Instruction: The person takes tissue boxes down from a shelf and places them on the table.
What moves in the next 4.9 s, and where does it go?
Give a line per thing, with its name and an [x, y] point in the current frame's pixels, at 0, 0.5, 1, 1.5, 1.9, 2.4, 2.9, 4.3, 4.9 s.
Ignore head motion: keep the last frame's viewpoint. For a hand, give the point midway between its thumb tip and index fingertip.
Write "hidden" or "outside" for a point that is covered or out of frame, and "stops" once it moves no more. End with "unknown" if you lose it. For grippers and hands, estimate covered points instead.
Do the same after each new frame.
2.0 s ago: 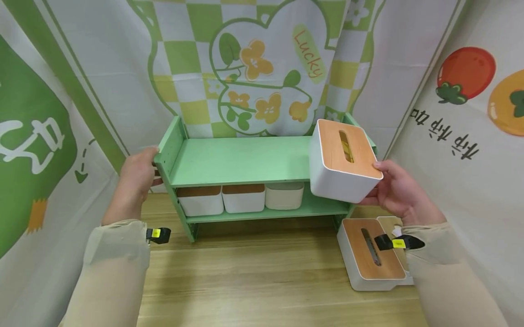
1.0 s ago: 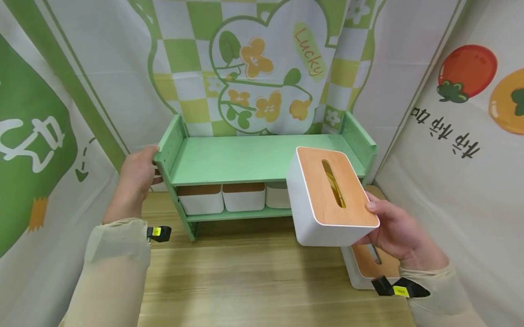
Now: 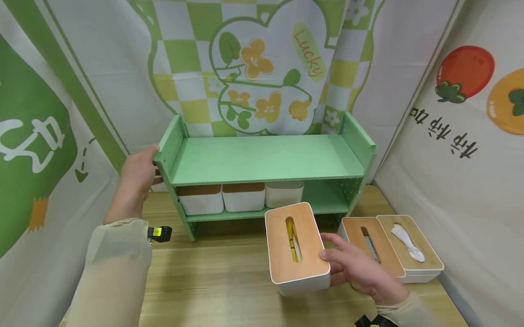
white tissue box with wooden lid and yellow pack inside: [296, 247] [292, 259] [293, 258] [296, 256] [298, 256] [302, 256] [302, 256] [316, 251] [326, 248]
right hand: [311, 241] [305, 252] [303, 254] [306, 254] [309, 254] [313, 254] [301, 255] [297, 276] [308, 271]

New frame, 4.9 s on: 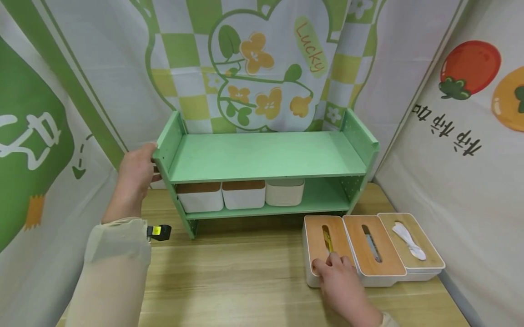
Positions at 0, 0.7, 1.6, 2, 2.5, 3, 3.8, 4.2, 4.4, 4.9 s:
left hand: [156, 145] [156, 145] [156, 145] [156, 145] [155, 145] [156, 145] [157, 146] [151, 153] [184, 172] [274, 218]
right hand: [309, 270] [313, 270] [353, 208] [366, 181] [364, 146] [356, 136] stops

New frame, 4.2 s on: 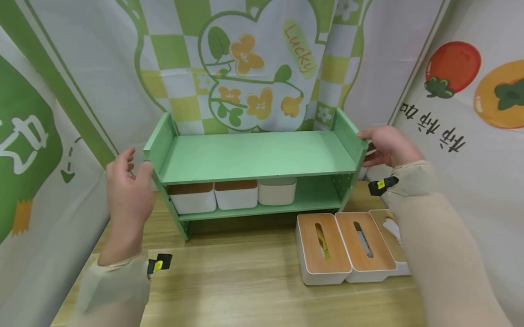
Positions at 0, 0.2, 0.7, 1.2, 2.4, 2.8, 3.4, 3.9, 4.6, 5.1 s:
cream rounded tissue box: [277, 192] [277, 192] [277, 192] [278, 190] [281, 191] [281, 193] [282, 196] [281, 197] [280, 200] [281, 202]
left hand: [141, 154] [175, 172] [266, 217] [287, 197] [293, 205] [293, 210] [289, 213] [252, 202] [258, 205] [257, 203]

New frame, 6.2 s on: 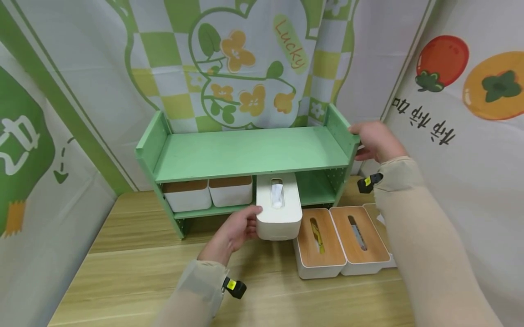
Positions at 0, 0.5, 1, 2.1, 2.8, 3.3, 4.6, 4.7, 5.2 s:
cream rounded tissue box: [278, 205] [277, 211] [273, 221] [244, 249] [234, 259] [235, 259] [246, 254] [249, 253] [262, 247]
left hand: [257, 211] [254, 220] [248, 232] [223, 260] [214, 272] [212, 262] [230, 270] [233, 268] [247, 260]

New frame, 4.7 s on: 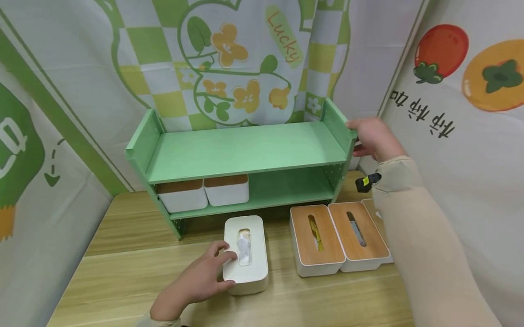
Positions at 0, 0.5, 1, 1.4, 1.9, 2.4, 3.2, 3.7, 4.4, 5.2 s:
cream rounded tissue box: [246, 253] [259, 246] [270, 242] [274, 242] stops
left hand: [230, 268] [244, 260] [254, 254] [259, 255] [261, 256] [262, 259] [258, 243] [239, 205] [240, 198] [240, 198]

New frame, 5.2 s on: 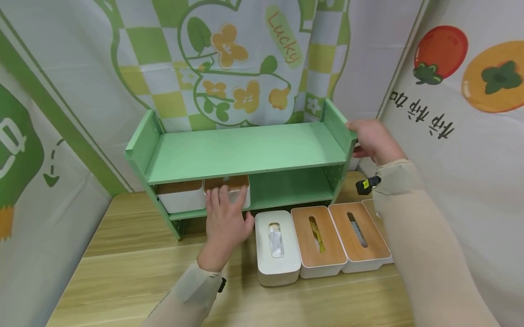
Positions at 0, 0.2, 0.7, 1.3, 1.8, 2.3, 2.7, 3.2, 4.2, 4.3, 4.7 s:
white tissue box with wooden lid and white tissue: [227, 191] [227, 192] [227, 194] [227, 197] [228, 198] [228, 199] [228, 199] [228, 201] [228, 204] [229, 206] [228, 211]
left hand: [240, 199] [240, 201] [241, 205] [241, 213] [242, 217] [215, 207] [200, 206] [202, 208] [207, 206] [207, 207] [205, 216]

